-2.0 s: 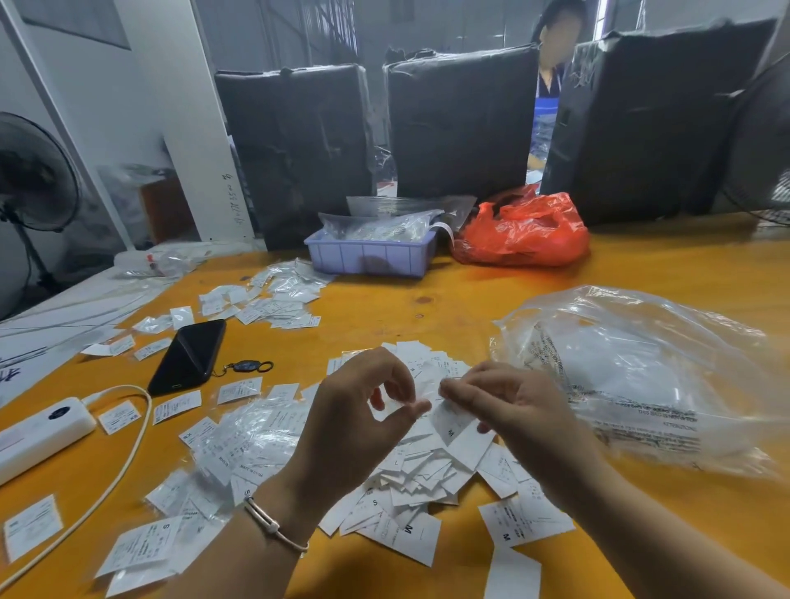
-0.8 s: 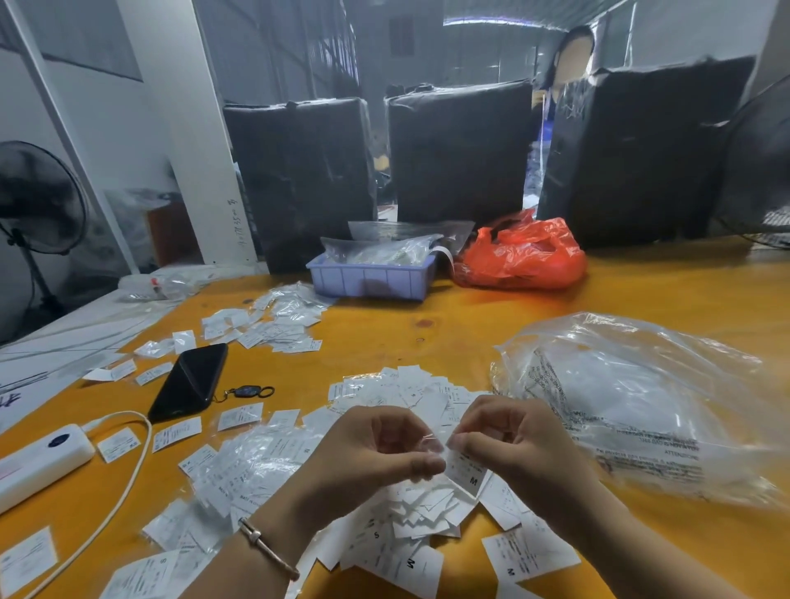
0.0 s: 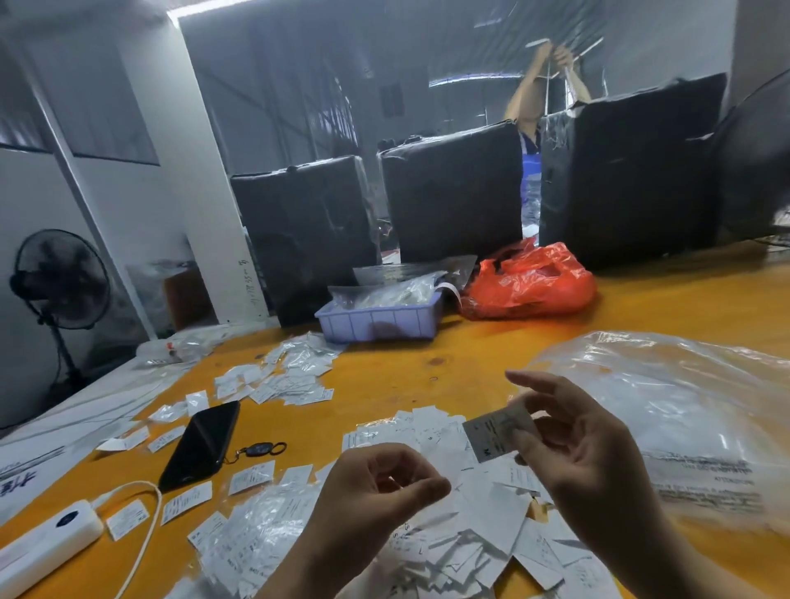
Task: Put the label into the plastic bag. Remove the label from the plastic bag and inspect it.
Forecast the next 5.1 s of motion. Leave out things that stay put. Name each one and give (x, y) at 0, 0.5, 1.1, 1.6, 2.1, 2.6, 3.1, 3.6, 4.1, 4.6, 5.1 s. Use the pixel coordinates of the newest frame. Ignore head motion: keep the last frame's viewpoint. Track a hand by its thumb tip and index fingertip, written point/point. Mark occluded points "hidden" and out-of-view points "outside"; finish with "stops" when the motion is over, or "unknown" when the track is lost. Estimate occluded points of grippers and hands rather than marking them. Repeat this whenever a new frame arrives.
white printed size label: (497, 432) (486, 438) (480, 450) (466, 474) (449, 506) (439, 511) hidden hidden hidden hidden hidden
small clear plastic bag: (449, 493) (456, 507) (451, 508) (456, 502) (447, 509) (439, 509) hidden hidden hidden hidden hidden
left hand: (454, 487)/(442, 488) (458, 508)/(448, 497) (453, 508)/(438, 495) (456, 503)/(450, 500) (460, 500)/(453, 494) (453, 477)/(452, 474) (317, 473)/(297, 498) (364, 454)/(365, 449) (409, 488)/(415, 497) (411, 487)/(419, 495) (473, 490)/(464, 459)
right hand: (509, 434)/(505, 377) (493, 429)/(489, 403) (490, 439)/(484, 412) (487, 451)/(459, 434) (467, 478)/(430, 421) (455, 490)/(456, 483) (619, 421)/(620, 406) (602, 412)/(617, 390) (625, 413)/(635, 418) (574, 388)/(567, 393) (473, 467)/(474, 469)

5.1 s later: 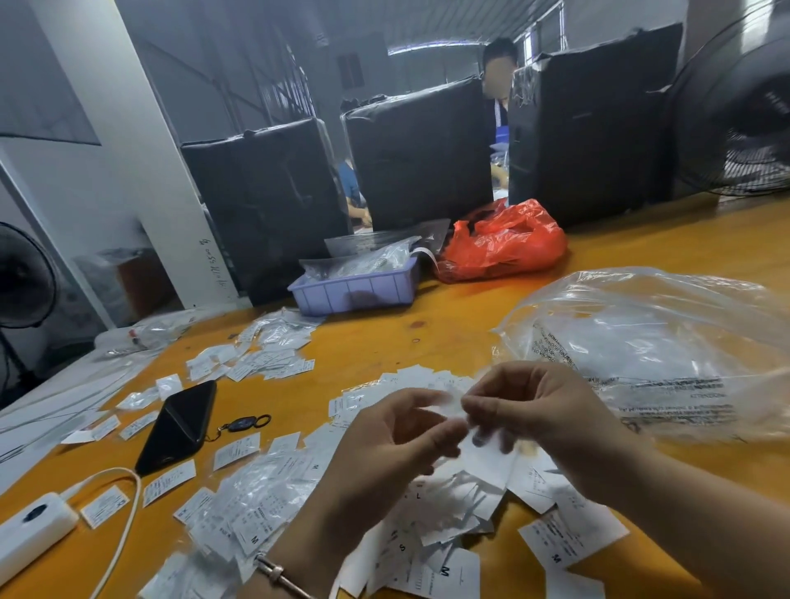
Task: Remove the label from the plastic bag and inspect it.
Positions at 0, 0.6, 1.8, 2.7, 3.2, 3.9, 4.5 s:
white printed size label: hidden hidden hidden (471, 392) (468, 413) (469, 427) (470, 439)
small clear plastic bag: (454, 414) (407, 406) (414, 432) (396, 411) (427, 406) (455, 442) (449, 421)
left hand: (469, 427)/(456, 403) (429, 428)/(420, 438) (400, 400)/(417, 420) (409, 411)/(388, 424) (431, 404)/(424, 378) (494, 453)/(460, 424) (459, 432)/(436, 437)
right hand: (467, 407)/(468, 410) (589, 312)/(582, 302) (457, 458)/(459, 447) (488, 392)/(466, 366) (463, 397)/(464, 425) (470, 433)/(465, 440) (460, 420)/(459, 428)

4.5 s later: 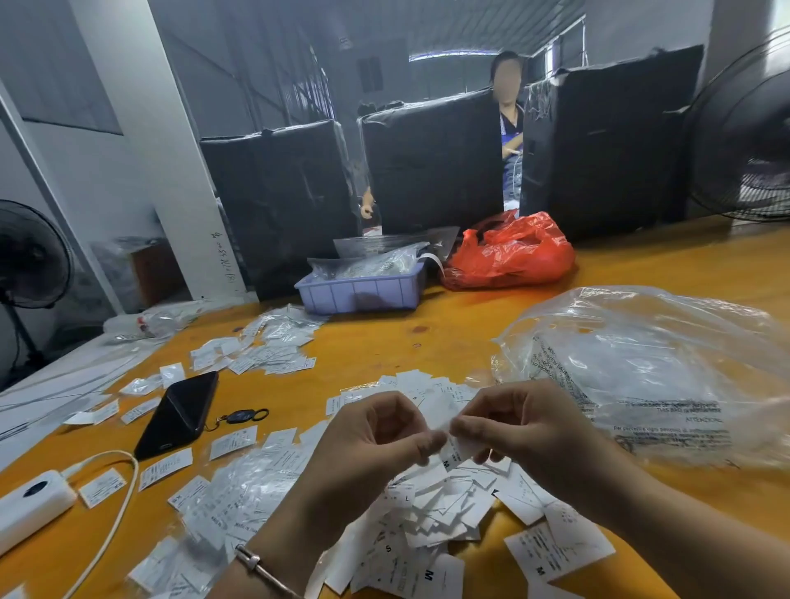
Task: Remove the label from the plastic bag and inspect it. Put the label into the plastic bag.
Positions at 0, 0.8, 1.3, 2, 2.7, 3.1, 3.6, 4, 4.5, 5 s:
white printed size label: (462, 446) (477, 374) (449, 436) (509, 338) (468, 390) (473, 413) (480, 403) (486, 380) (454, 432) (488, 359)
small clear plastic bag: (442, 426) (437, 429) (438, 415) (441, 445) (449, 455) (446, 450) (445, 437) (443, 437) (439, 417) (450, 442)
left hand: (451, 437)/(428, 442) (430, 417)/(436, 423) (424, 419)/(406, 405) (437, 430)/(439, 431) (451, 443)/(450, 435) (449, 435)/(450, 438) (436, 418)/(448, 430) (436, 418)/(444, 428) (428, 404)/(442, 399) (442, 432)/(441, 423)
right hand: (453, 426)/(452, 434) (479, 371)/(478, 338) (428, 457)/(436, 457) (506, 347)/(510, 291) (467, 384)/(461, 350) (483, 395)/(464, 391) (501, 391)/(484, 389) (503, 368)/(494, 356) (448, 425)/(442, 423) (492, 359)/(481, 343)

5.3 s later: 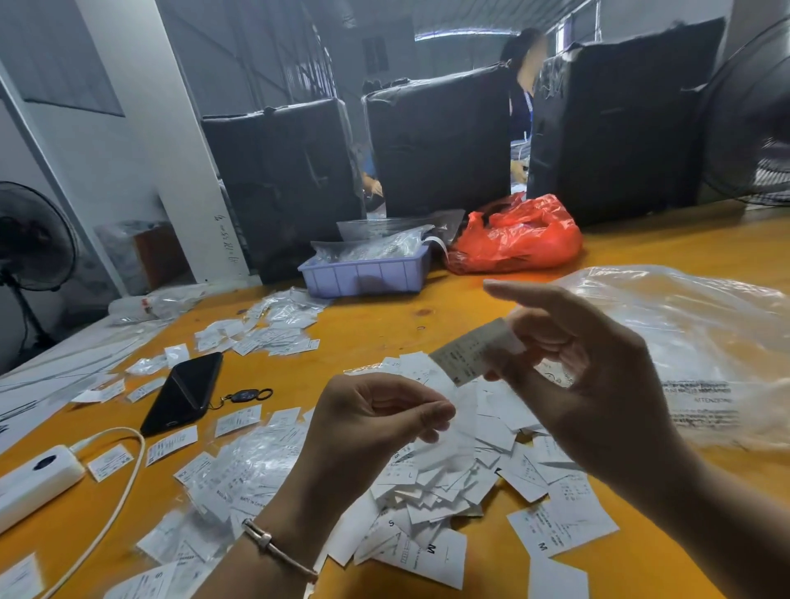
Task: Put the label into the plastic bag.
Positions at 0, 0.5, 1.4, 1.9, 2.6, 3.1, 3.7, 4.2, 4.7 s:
white printed size label: (476, 351) (473, 377) (479, 399) (462, 396) (434, 435) (386, 432) hidden hidden hidden
small clear plastic bag: (453, 425) (452, 425) (455, 426) (453, 418) (434, 432) (386, 429) hidden hidden hidden
small clear plastic bag: hidden hidden hidden hidden hidden hidden hidden (451, 426) (433, 424)
left hand: (450, 412)/(449, 401) (448, 411)/(449, 400) (454, 413)/(457, 411) (451, 408)/(454, 407) (448, 410)/(453, 405) (405, 389)/(403, 396) (331, 411)/(345, 418) (455, 420)/(451, 405) (432, 415)/(426, 423)
right hand: (482, 356)/(484, 286) (481, 365)/(469, 357) (495, 384)/(478, 386) (476, 375)/(465, 333) (457, 388)/(458, 404) (594, 361)/(603, 350) (565, 331)/(578, 349) (458, 431)/(452, 422) (482, 413)/(472, 383)

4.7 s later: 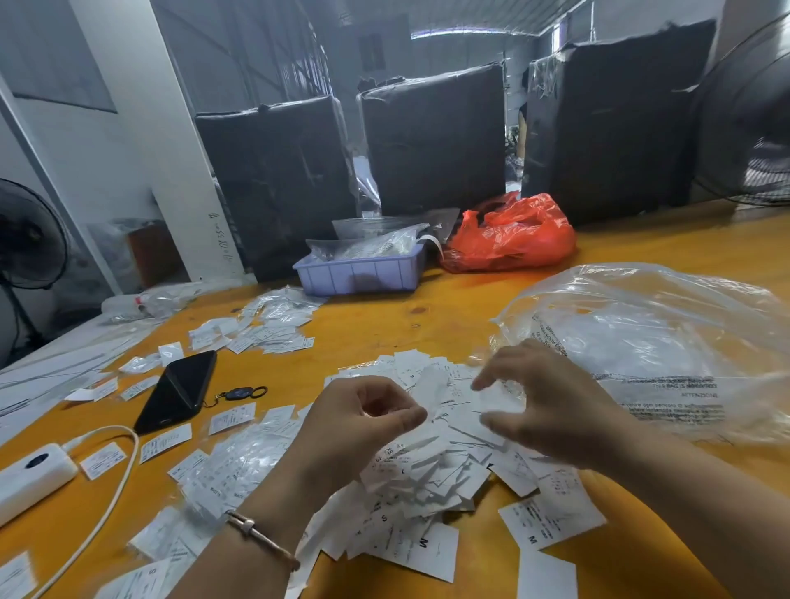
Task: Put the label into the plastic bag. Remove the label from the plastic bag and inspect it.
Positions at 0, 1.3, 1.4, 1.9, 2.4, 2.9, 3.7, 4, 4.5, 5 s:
white printed size label: hidden (477, 347) (472, 347) (472, 343) (500, 352) (483, 367) (477, 393) (467, 402) (451, 399) (464, 357)
small clear plastic bag: (426, 420) (429, 394) (427, 393) (431, 394) (432, 392) (437, 408) (438, 422) (440, 426) (440, 426) (426, 394)
left hand: (425, 411)/(419, 419) (426, 407)/(425, 403) (426, 408)/(422, 403) (430, 408)/(426, 401) (431, 406)/(429, 400) (438, 412)/(435, 405) (438, 418)/(437, 405) (442, 423)/(441, 412) (444, 418)/(445, 408) (428, 392)/(429, 378)
right hand: (475, 409)/(465, 379) (485, 367)/(484, 353) (482, 366)/(478, 353) (489, 344)/(479, 348) (490, 339)/(487, 338) (466, 384)/(467, 365) (465, 400)/(460, 396) (463, 399)/(454, 407) (447, 401)/(451, 399) (483, 366)/(453, 355)

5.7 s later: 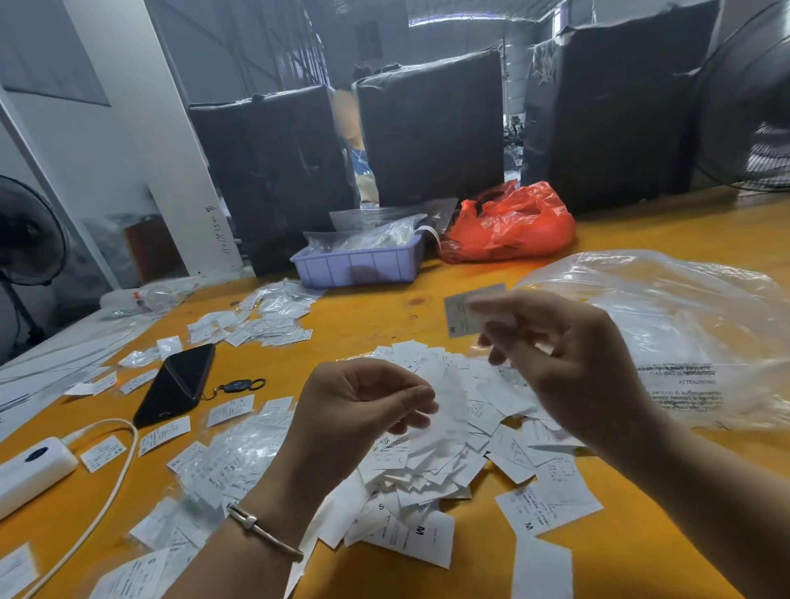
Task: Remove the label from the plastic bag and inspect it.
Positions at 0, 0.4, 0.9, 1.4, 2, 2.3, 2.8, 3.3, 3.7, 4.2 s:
white printed size label: (476, 310) (456, 348) (459, 374) (466, 405) (437, 431) (424, 431) (428, 418) (429, 438) (352, 426) hidden
small clear plastic bag: (441, 401) (441, 407) (438, 408) (445, 431) (436, 428) (424, 428) (428, 416) (429, 429) (351, 421) (317, 451)
left hand: (427, 394)/(428, 390) (432, 397)/(430, 389) (432, 396)/(430, 390) (446, 419)/(446, 413) (438, 401)/(442, 402) (433, 395)/(435, 399) (431, 392)/(428, 382) (433, 394)/(433, 377) (356, 378)/(360, 387) (326, 419)/(324, 416)
right hand: (486, 327)/(467, 296) (480, 342)/(461, 306) (483, 361)/(467, 361) (485, 384)/(477, 395) (445, 396)/(431, 390) (443, 405)/(430, 392) (446, 402)/(437, 362) (452, 383)/(445, 366) (556, 340)/(535, 336) (563, 350)/(565, 342)

